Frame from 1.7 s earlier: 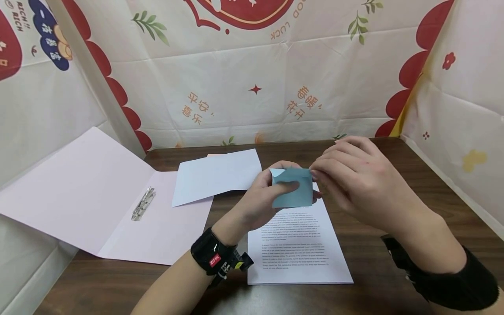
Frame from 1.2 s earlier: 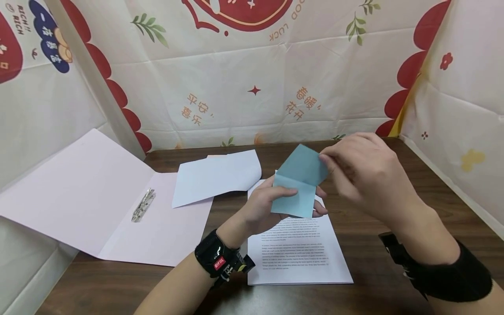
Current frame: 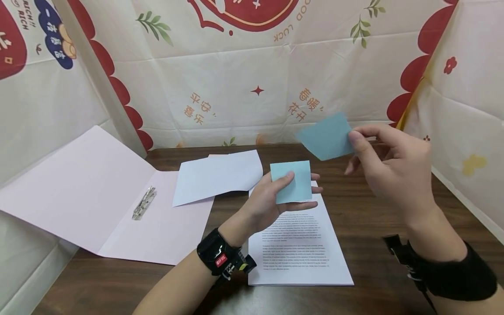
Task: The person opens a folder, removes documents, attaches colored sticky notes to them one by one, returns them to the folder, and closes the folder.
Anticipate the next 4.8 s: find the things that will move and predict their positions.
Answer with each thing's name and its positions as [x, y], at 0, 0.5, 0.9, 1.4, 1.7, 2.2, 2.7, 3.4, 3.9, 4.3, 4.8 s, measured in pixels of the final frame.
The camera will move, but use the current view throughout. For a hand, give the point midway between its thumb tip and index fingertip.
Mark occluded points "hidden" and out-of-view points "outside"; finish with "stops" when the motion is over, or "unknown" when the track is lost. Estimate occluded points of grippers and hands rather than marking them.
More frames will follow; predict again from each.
blue sticky note pad: [291, 182] [294, 183] [289, 181] [285, 142] [278, 156] [274, 159] stops
single blue sticky note: [326, 137] [297, 146] [284, 150] [291, 168] [294, 173] [295, 176] [294, 183] [293, 232] [293, 244] [297, 245] [298, 246]
left hand: [309, 169] [297, 166] [287, 157] [293, 171] [295, 179] [296, 181] [296, 186] [282, 221] [284, 239] [300, 264] [301, 271]
right hand: [355, 135] [320, 163] [308, 164] [305, 144] [297, 158] [295, 151] [311, 176] [306, 223] [306, 238] stops

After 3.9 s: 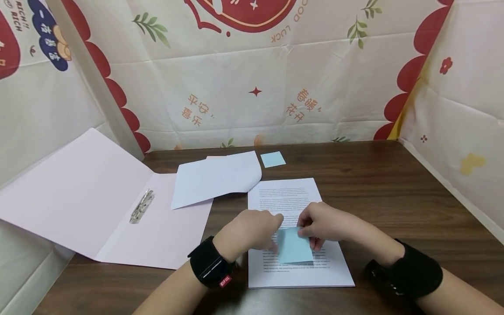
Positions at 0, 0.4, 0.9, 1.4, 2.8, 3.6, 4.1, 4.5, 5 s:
single blue sticky note: [294, 245] [298, 246] [299, 247] [299, 247] [298, 256] [299, 248] stops
left hand: [284, 240] [301, 265] [302, 272] [298, 275] [299, 265] [294, 270] [301, 249] [266, 192] [199, 183]
right hand: [307, 239] [308, 240] [308, 240] [311, 237] [304, 250] [323, 242] [315, 246] [324, 239] [329, 244]

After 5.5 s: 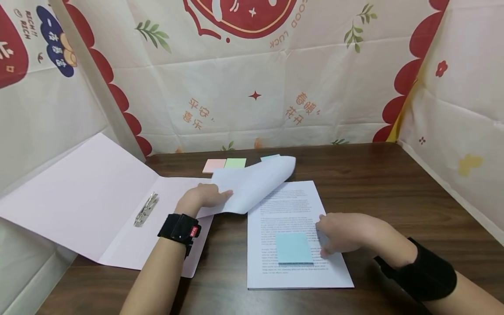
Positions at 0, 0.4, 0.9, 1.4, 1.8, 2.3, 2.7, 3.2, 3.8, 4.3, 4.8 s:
stapled printed document: [294, 227] [294, 225] [295, 225] [295, 228] [295, 229] [295, 229] [293, 229] [296, 228] [289, 201] [280, 178] [286, 178]
left hand: [232, 193] [267, 196] [286, 223] [290, 262] [296, 261] [266, 205] [272, 191] [268, 182] [261, 156] [247, 144] [229, 129]
right hand: [330, 245] [331, 240] [352, 208] [336, 224] [337, 224] [337, 225] [335, 226] [334, 226] [329, 177] [324, 184] [329, 178]

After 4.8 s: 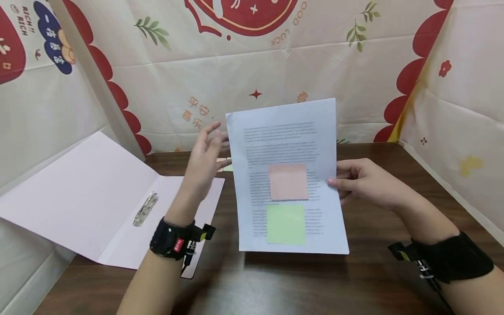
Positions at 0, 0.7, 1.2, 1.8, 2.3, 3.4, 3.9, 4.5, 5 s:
stapled printed document: [287, 179] [293, 173] [295, 175] [296, 181] [302, 204] [300, 225] [300, 230] stops
pink folder with metal clip: [133, 212] [134, 211] [142, 216] [194, 227] [244, 228] stops
left hand: [229, 129] [175, 190] [185, 199] [228, 203] [255, 203] [256, 209] [258, 206] [257, 206] [257, 200]
right hand: [330, 179] [338, 173] [339, 174] [338, 178] [338, 194] [340, 222] [329, 240] stops

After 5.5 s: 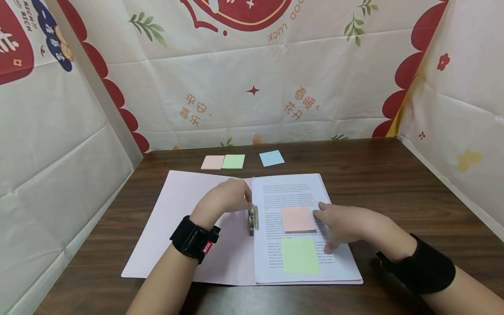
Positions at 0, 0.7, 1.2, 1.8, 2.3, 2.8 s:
left hand: [258, 209] [259, 207] [256, 220] [256, 218] [179, 188] [156, 201]

